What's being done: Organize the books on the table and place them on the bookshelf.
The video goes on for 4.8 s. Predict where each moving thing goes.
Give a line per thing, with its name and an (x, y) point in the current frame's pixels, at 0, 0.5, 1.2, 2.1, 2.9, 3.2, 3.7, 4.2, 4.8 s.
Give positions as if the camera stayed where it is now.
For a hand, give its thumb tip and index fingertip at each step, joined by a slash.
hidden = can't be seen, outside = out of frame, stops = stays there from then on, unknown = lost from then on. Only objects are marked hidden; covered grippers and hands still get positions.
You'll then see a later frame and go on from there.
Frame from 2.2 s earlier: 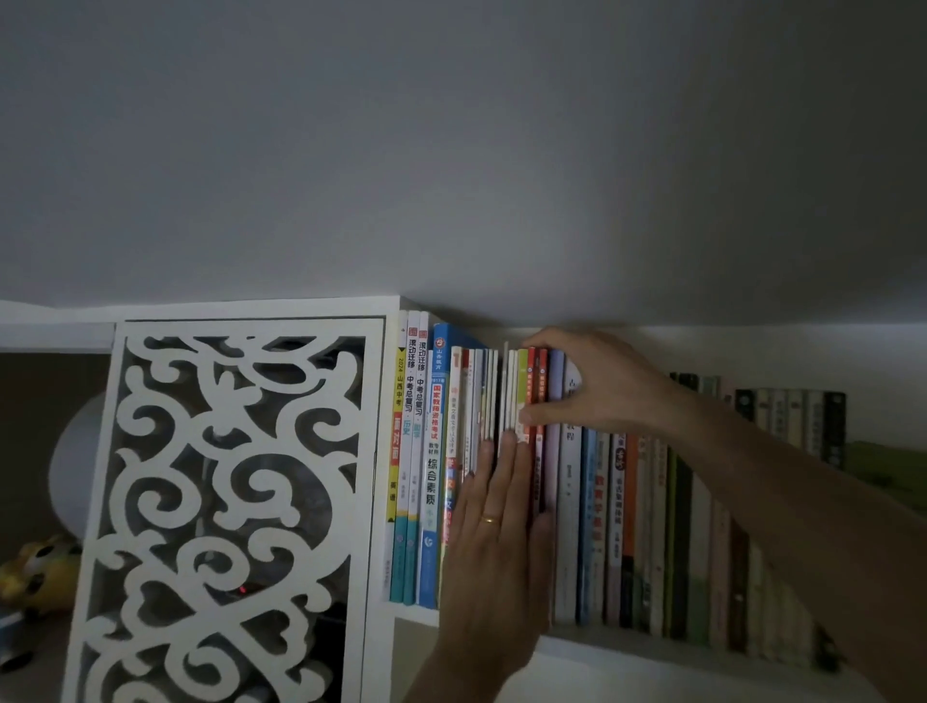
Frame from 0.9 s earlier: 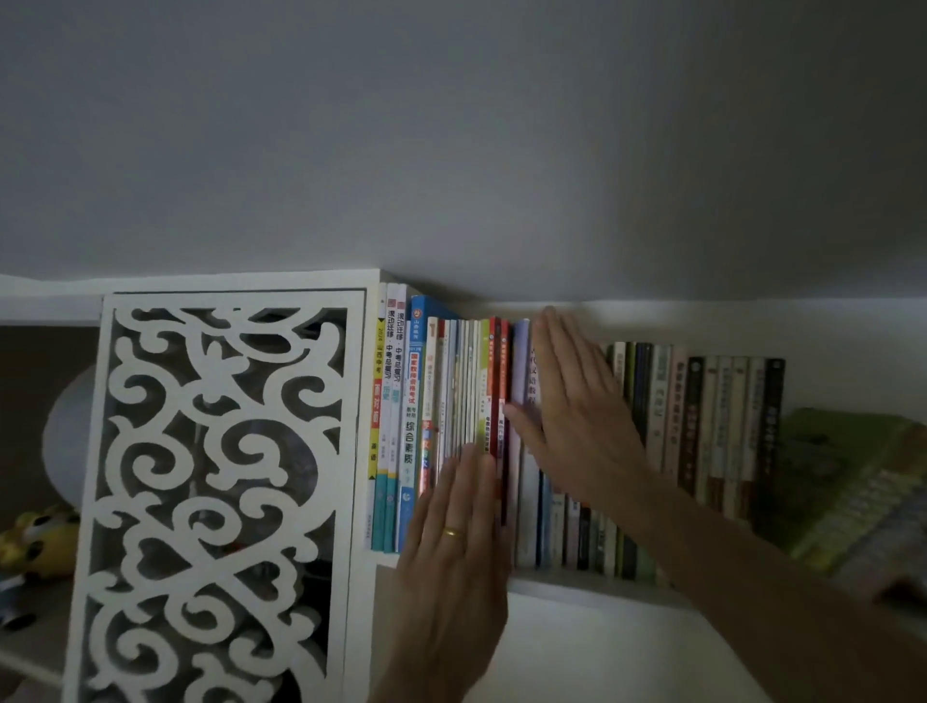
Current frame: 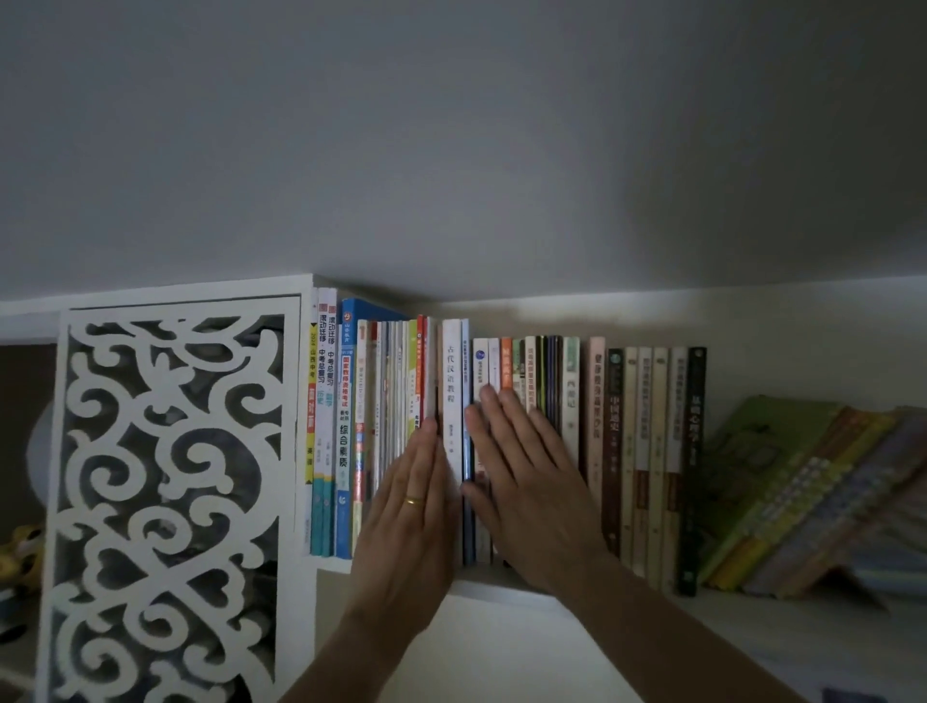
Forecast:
set of thin books with colorful spines: (818, 500) (856, 511) (793, 501) (758, 475) (744, 480) (772, 479) (837, 562) hidden hidden
left hand: (452, 507)/(437, 441) (816, 536)/(794, 461) outside (789, 448)/(749, 376) (736, 398)/(683, 362) (790, 463)/(738, 384) outside unknown
right hand: (463, 476)/(479, 408) (855, 504)/(859, 433) outside (757, 357)/(732, 342) (770, 427)/(782, 396) (803, 493)/(825, 440) outside unknown

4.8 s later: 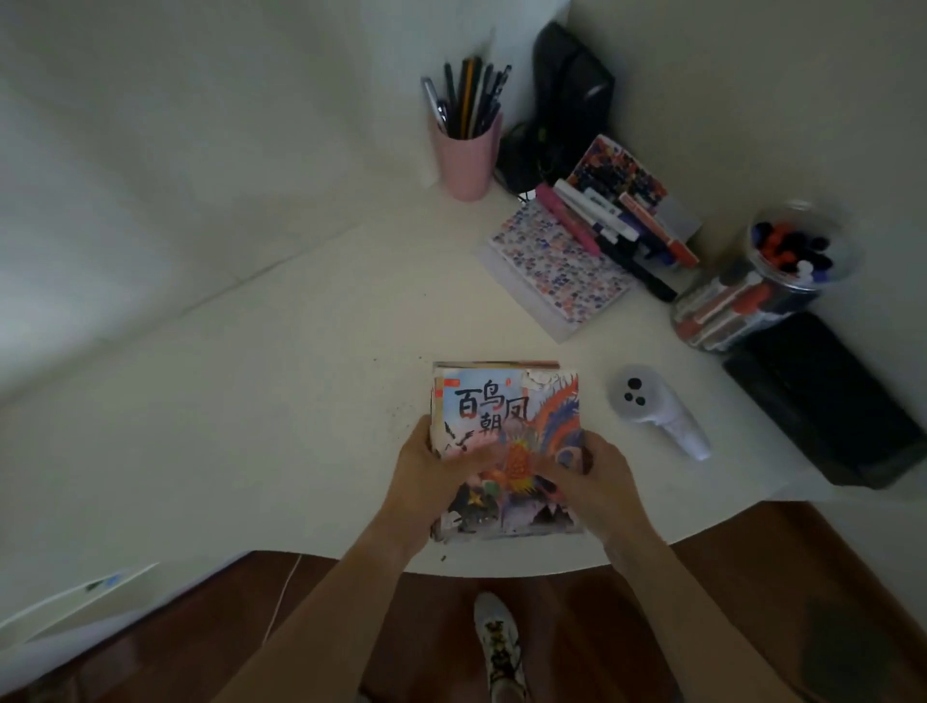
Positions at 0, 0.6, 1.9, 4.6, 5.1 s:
stack of small picture booklets: (507, 451) (420, 435) (441, 424) hidden hidden
left hand: (504, 452)/(480, 424) (382, 443)/(358, 393) (418, 469)/(395, 434) unknown
right hand: (529, 454)/(549, 454) (459, 468)/(466, 396) (464, 455)/(482, 413) unknown

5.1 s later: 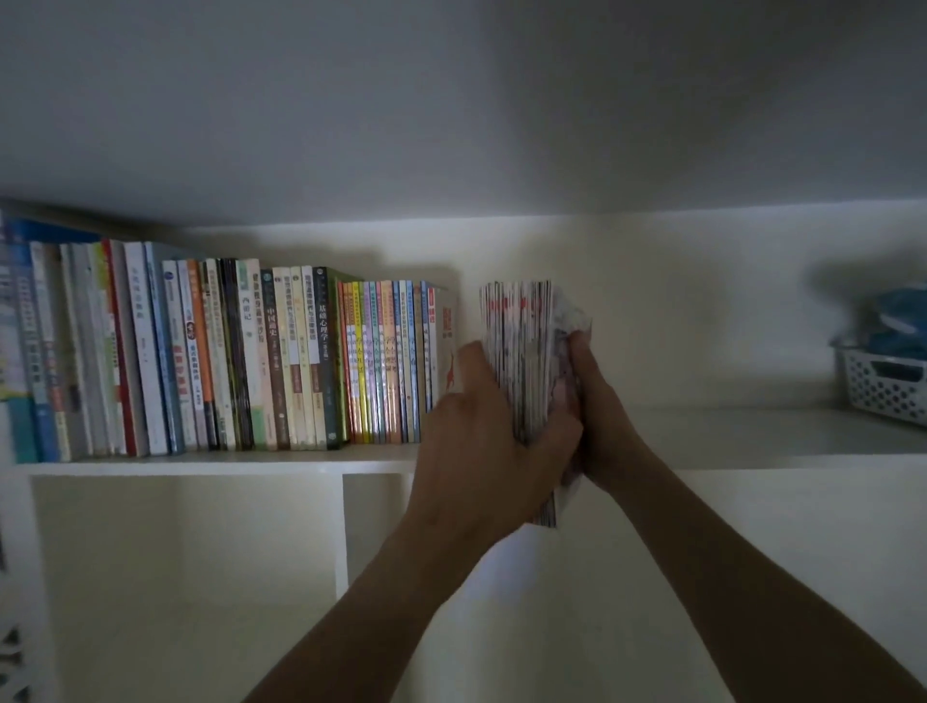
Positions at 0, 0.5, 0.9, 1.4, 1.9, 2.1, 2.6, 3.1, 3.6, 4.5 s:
stack of small picture booklets: (524, 391) (492, 374) (466, 380) (467, 377) (462, 375) (457, 377) (457, 386) stops
left hand: (575, 394)/(509, 359) (513, 369)/(473, 351) (488, 400)/(432, 344) (476, 412)/(430, 347) (462, 413)/(431, 354) (452, 410)/(430, 358) (386, 300)/(381, 281) (385, 301)/(366, 282) (267, 278)/(255, 239) (110, 264)/(114, 242)
right hand: (562, 339)/(534, 382) (483, 384)/(499, 356) (466, 377)/(488, 358) (449, 398)/(479, 360) (446, 356)/(484, 331) (443, 361)/(477, 341) (398, 319)/(402, 281) (390, 321)/(398, 282) (314, 290)/(333, 257) (139, 260)/(169, 248)

